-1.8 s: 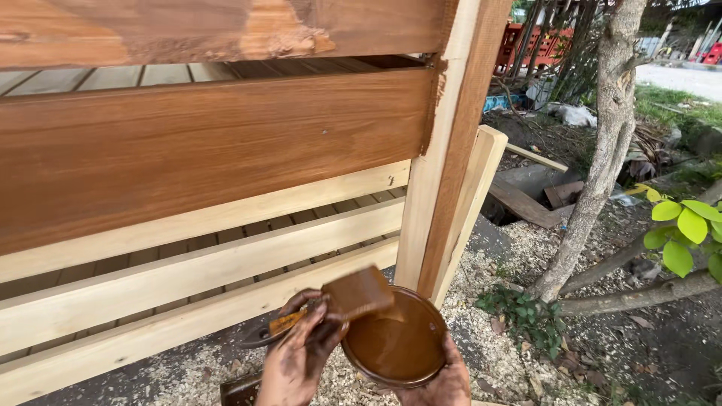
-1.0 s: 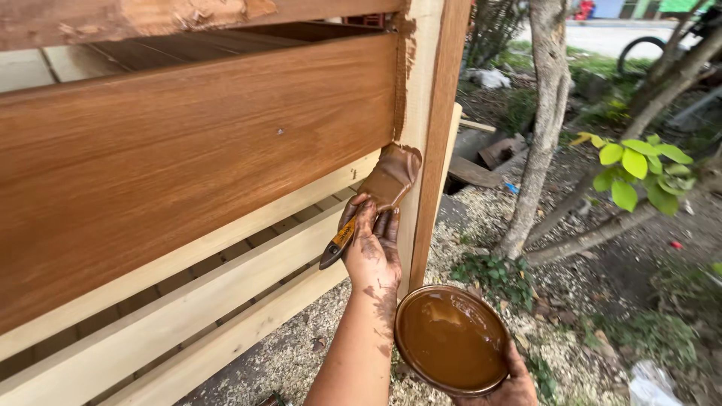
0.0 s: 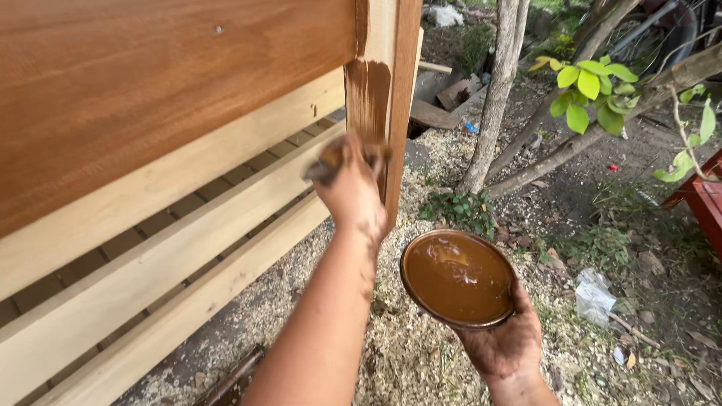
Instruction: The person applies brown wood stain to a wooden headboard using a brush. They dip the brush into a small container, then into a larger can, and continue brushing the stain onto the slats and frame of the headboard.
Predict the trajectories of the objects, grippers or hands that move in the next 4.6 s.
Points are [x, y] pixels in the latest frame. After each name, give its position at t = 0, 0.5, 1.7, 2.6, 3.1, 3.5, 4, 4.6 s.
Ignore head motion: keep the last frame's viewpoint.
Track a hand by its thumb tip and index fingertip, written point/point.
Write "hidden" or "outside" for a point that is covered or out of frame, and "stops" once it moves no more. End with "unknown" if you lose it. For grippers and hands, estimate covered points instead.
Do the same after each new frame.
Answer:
paintbrush with orange-labelled handle: [344, 159] [348, 220] [345, 243] [341, 213] [360, 245] [359, 255] [346, 241] [337, 225]
small round stain container: [458, 279] [462, 283] [451, 292] [463, 295] stops
left hand: [346, 136]/[352, 132] [337, 211]/[340, 201] [346, 224]/[348, 220] [346, 193]/[353, 191] [358, 220]/[370, 218] [361, 231]/[370, 229] [348, 223]/[353, 221] [341, 199]/[341, 200]
right hand: [516, 285]/[487, 264] [520, 292]/[488, 270] [504, 297]/[478, 277] [517, 301]/[492, 280] [517, 302]/[490, 280] [519, 302]/[491, 280] [520, 300]/[492, 282] [518, 299]/[485, 275]

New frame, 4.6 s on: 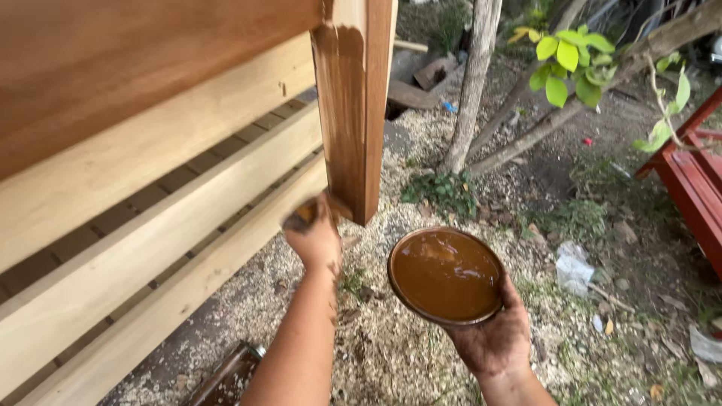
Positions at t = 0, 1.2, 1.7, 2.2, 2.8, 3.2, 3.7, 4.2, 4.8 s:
paintbrush with orange-labelled handle: [316, 211] [313, 237] [281, 112] [284, 131] [308, 200] [283, 100] [304, 113] [301, 174] [336, 236]
small round stain container: [447, 275] [440, 270] [444, 268] [442, 264] [440, 266] [451, 263] [445, 261] [440, 262] [447, 264]
left hand: [319, 183]/[319, 184] [307, 205]/[310, 194] [275, 90]/[274, 86] [270, 124]/[264, 107] [292, 174]/[298, 152] [279, 82]/[275, 74] [297, 101]/[290, 88] [299, 166]/[292, 152] [335, 211]/[332, 201]

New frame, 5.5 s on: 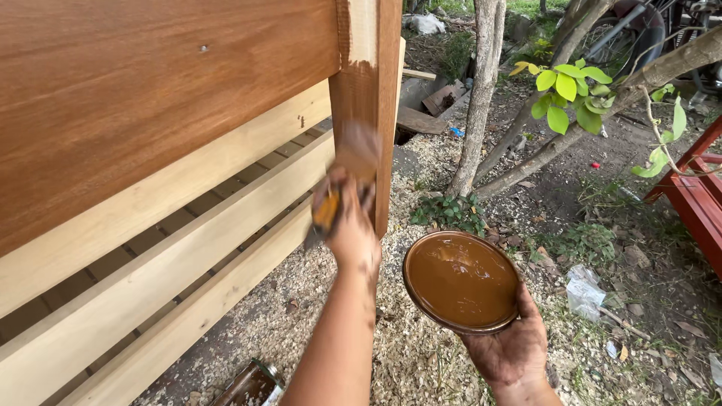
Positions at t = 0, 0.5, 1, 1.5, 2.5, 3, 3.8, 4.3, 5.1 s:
paintbrush with orange-labelled handle: [344, 184] [333, 196] [328, 226] [322, 248] [330, 210] [323, 149] outside outside outside
small round stain container: [461, 282] [458, 287] [461, 288] [461, 296] [457, 287] [475, 223] [550, 102] [505, 95] outside
left hand: [344, 174]/[328, 163] [325, 175]/[330, 168] [319, 215]/[317, 202] [314, 235]/[315, 229] [335, 182]/[331, 173] [321, 121]/[327, 111] outside outside outside
right hand: [522, 290]/[490, 268] [518, 296]/[486, 274] [523, 299]/[491, 278] [519, 303]/[488, 285] [519, 293]/[489, 274] [562, 210]/[514, 202] [720, 62]/[613, 78] [712, 41]/[575, 64] outside

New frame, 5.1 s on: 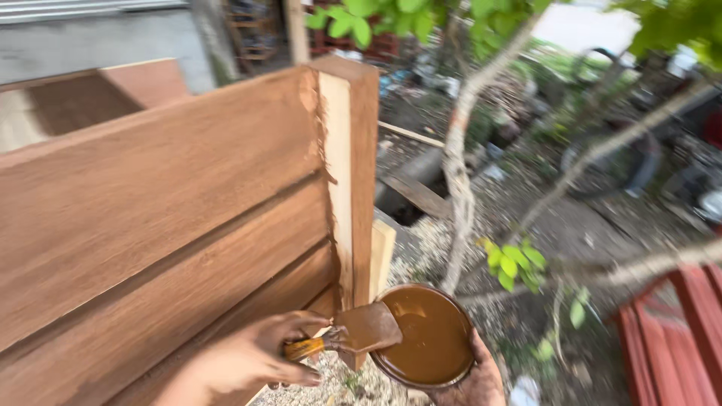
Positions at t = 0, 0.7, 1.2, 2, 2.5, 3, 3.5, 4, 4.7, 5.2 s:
paintbrush with orange-labelled handle: [335, 336] [320, 254] [343, 202] [334, 170] [334, 209] [331, 194] [334, 173] [348, 278] [349, 325] [353, 323]
small round stain container: [423, 336] [410, 305] [438, 298] [439, 295] [441, 294] [440, 293] [437, 293] [439, 298] [456, 306] [443, 307]
left hand: [318, 381]/[332, 321] [328, 296]/[311, 266] [341, 254]/[327, 207] [330, 225]/[321, 185] [332, 235]/[324, 193] [331, 219]/[322, 178] [333, 221]/[322, 183] [346, 308]/[338, 272] [358, 332]/[361, 318] [361, 335]/[372, 336]
right hand: [469, 325]/[437, 311] [460, 275]/[435, 270] [488, 275]/[463, 269] [489, 272]/[465, 265] [487, 270]/[463, 263] [485, 270]/[457, 268] [485, 286]/[457, 279] [487, 290]/[460, 280] [496, 293]/[470, 281] [486, 299]/[460, 286]

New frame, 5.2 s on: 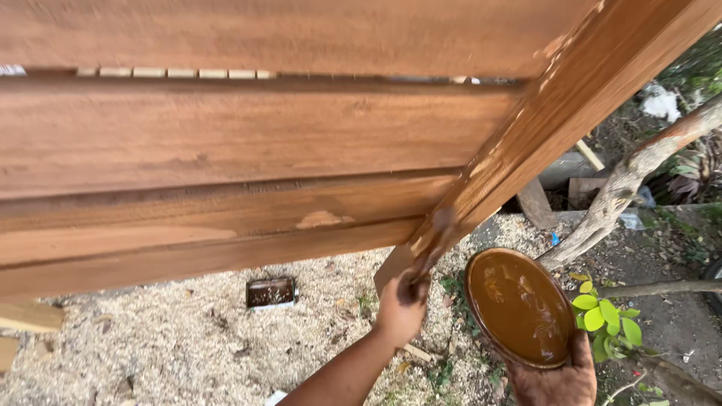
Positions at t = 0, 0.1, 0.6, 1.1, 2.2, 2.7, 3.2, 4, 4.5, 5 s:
paintbrush with orange-labelled handle: [423, 262] [414, 266] [406, 277] [407, 266] [396, 288] [394, 277] [412, 270] [435, 245] [436, 250] [431, 252]
small round stain container: [520, 308] [517, 305] [507, 308] [494, 308] [490, 323] [491, 322] [489, 316] [503, 303] stops
left hand: [424, 276]/[433, 284] [412, 276]/[422, 281] [410, 289]/[415, 285] [406, 283]/[408, 279] [398, 300]/[403, 294] [394, 286]/[397, 275] [415, 292]/[422, 293] [440, 263]/[443, 256] [436, 267]/[439, 273] [433, 280]/[439, 282]
right hand: [579, 335]/[556, 302] [577, 336]/[555, 304] [566, 328]/[538, 298] [550, 324]/[522, 296] [543, 335]/[517, 307] [544, 336]/[517, 306] [539, 327]/[518, 302] [559, 324]/[538, 298] stops

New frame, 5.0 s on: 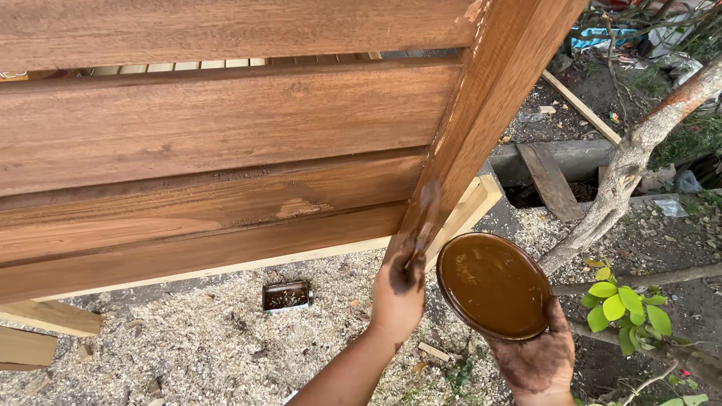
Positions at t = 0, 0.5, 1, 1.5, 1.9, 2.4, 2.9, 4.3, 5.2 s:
paintbrush with orange-labelled handle: [416, 238] [411, 251] [415, 255] [419, 202] [421, 187] [435, 145] [423, 181] [394, 289] [514, 21]
small round stain container: [494, 286] [491, 287] [498, 288] [490, 284] [486, 275] [480, 267] [484, 261] [496, 302] [497, 274]
left hand: [419, 265]/[427, 268] [414, 263]/[419, 259] [417, 264]/[425, 267] [422, 229]/[427, 215] [412, 202]/[423, 203] [426, 172]/[437, 164] [416, 208]/[426, 199] [390, 301]/[382, 307] [477, 109]/[515, 10]
right hand: [549, 303]/[527, 277] [546, 306]/[528, 277] [552, 305]/[528, 279] [544, 300]/[524, 271] [543, 293]/[521, 263] [537, 279]/[515, 257] [544, 280]/[521, 253] [552, 321]/[531, 292] [562, 300]/[532, 266]

